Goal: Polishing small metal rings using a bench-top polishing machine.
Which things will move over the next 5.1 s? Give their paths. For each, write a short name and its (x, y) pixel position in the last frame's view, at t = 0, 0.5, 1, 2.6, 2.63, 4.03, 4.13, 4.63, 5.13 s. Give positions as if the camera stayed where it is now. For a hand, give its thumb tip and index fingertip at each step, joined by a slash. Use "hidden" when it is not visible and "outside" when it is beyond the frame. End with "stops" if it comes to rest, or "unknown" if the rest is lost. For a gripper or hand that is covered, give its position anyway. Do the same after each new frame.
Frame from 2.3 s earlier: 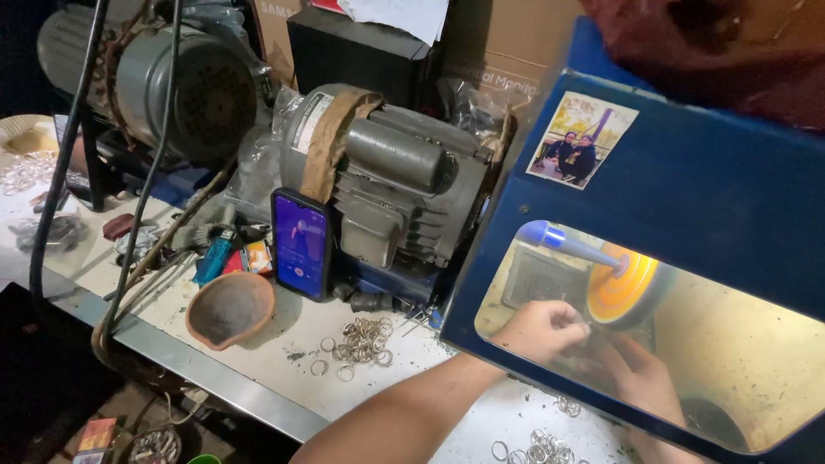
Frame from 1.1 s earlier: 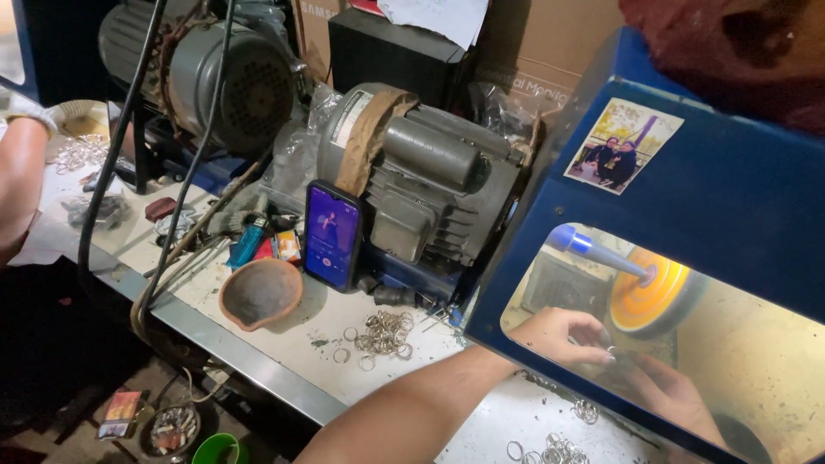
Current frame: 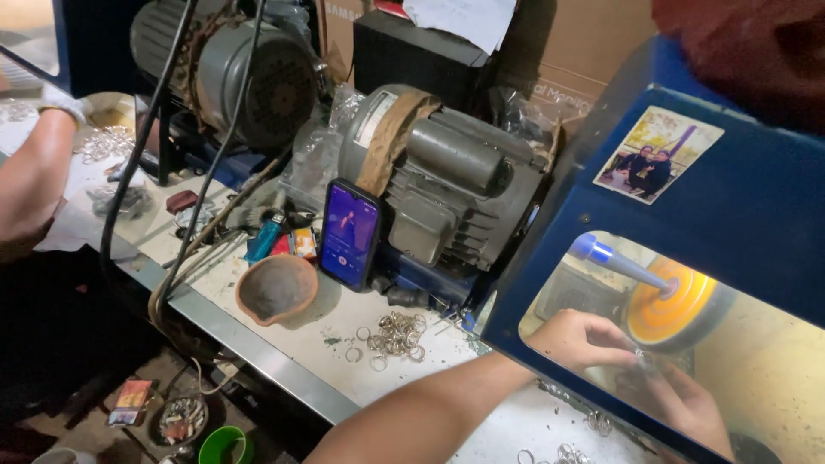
small silver ring: (641, 356) (634, 350) (639, 351) (617, 341) (618, 341) (607, 326) (612, 335) (618, 352) (623, 345)
left hand: (635, 361)/(634, 350) (633, 358)/(629, 349) (644, 353)/(633, 350) (623, 340)/(614, 340) (622, 339)/(613, 340) (606, 332)/(604, 324) (609, 336)/(614, 335) (618, 356)/(624, 353) (628, 347)/(635, 349)

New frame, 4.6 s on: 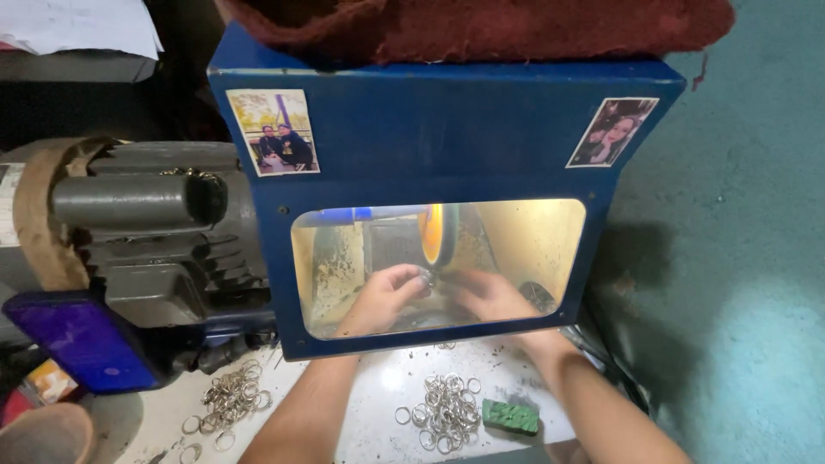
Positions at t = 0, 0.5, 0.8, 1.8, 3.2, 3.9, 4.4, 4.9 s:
small silver ring: (427, 277) (429, 268) (431, 275) (443, 277) (448, 284) (437, 275) stops
left hand: (427, 281)/(433, 274) (430, 269)/(438, 267) (431, 277)/(434, 273) (443, 282)/(444, 282) (442, 285)/(448, 288) (437, 278)/(437, 281) (430, 274)/(430, 275) (431, 280)/(429, 287)
right hand: (444, 293)/(446, 277) (438, 269)/(437, 268) (434, 279)/(436, 268) (437, 281)/(440, 272) (444, 287)/(446, 283) (441, 275)/(432, 272) (428, 269)/(422, 275) (435, 274)/(427, 282)

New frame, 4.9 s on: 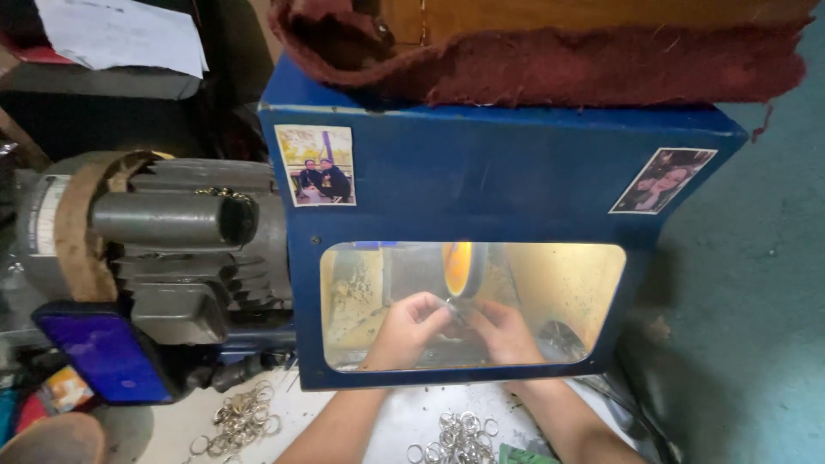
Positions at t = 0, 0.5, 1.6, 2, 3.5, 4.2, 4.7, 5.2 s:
small silver ring: (452, 305) (447, 310) (439, 297) (437, 298) (456, 319) (449, 305) (459, 316) (454, 306)
green polishing compound bar: (527, 456) (527, 456) (527, 456) (532, 403) hidden hidden hidden hidden
left hand: (452, 312)/(449, 319) (449, 318)/(447, 325) (437, 302)/(442, 300) (434, 299)/(440, 297) (452, 316)/(454, 309) (450, 304)/(454, 301) (453, 315)/(456, 307) (452, 308)/(458, 301)
right hand: (456, 306)/(447, 313) (444, 326)/(449, 322) (513, 442)/(505, 411) (519, 413)/(520, 393) (455, 330)/(463, 317) (453, 308)/(455, 303) (461, 320)/(463, 310) (456, 309)/(456, 305)

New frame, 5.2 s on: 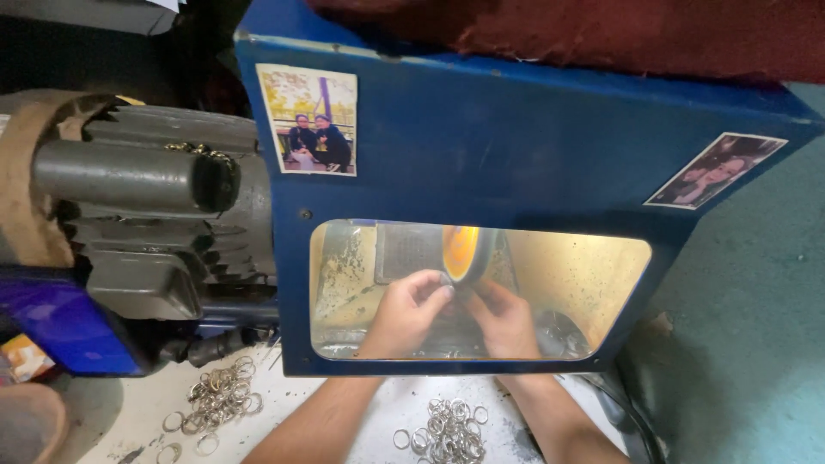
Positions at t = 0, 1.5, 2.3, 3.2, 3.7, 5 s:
small silver ring: (452, 287) (453, 283) (461, 291) (468, 293) (468, 300) (449, 296)
left hand: (450, 289)/(457, 282) (452, 286)/(454, 281) (454, 293)/(460, 287) (461, 302)/(464, 290) (461, 312)/(463, 299) (440, 305)/(443, 298)
right hand: (454, 291)/(453, 286) (450, 289)/(454, 279) (464, 296)/(466, 288) (470, 302)/(472, 294) (468, 311)/(470, 305) (452, 309)/(451, 302)

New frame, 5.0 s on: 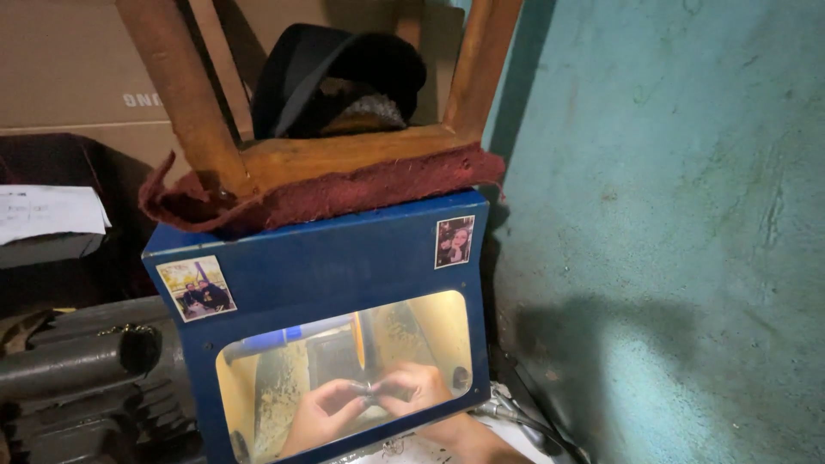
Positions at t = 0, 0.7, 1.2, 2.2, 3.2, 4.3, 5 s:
left hand: (368, 400)/(370, 393) (368, 400)/(370, 398) (370, 397)/(369, 395) (371, 388)/(367, 381) (368, 384)/(372, 380) (371, 399)/(370, 393) (368, 381)/(370, 382)
right hand: (371, 397)/(369, 391) (375, 393)/(375, 391) (374, 393)/(377, 388) (377, 383)/(378, 380) (374, 386)/(380, 377) (381, 402)/(377, 388) (375, 388)/(378, 376)

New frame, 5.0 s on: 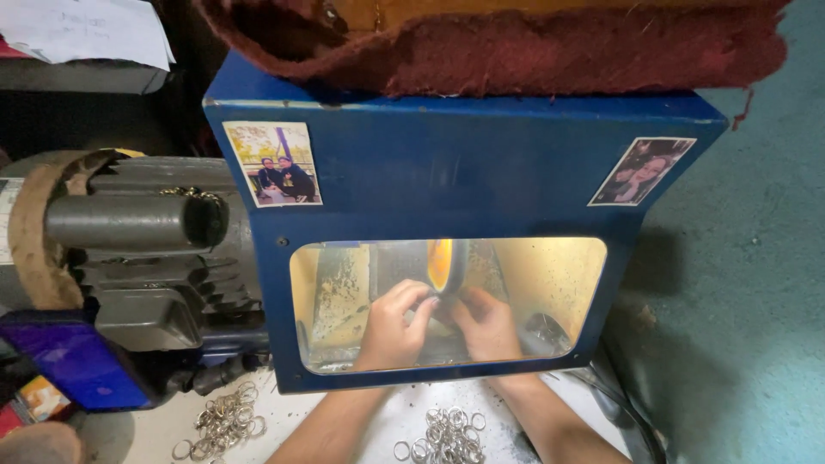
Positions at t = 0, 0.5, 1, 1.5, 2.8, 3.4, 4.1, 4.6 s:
small silver ring: (438, 295) (445, 311) (438, 295) (439, 294) (423, 293) (427, 302) (423, 294) (414, 289)
left hand: (437, 298)/(438, 299) (439, 311)/(435, 311) (436, 296)/(438, 296) (437, 297)/(438, 297) (423, 289)/(425, 289) (427, 304)/(431, 306) (430, 300)/(424, 298) (423, 296)/(411, 286)
right hand: (441, 306)/(445, 293) (452, 316)/(451, 310) (435, 296)/(439, 296) (440, 302)/(443, 295) (413, 413)/(413, 396) (428, 354)/(415, 349) (447, 323)/(444, 297) (447, 327)/(456, 287)

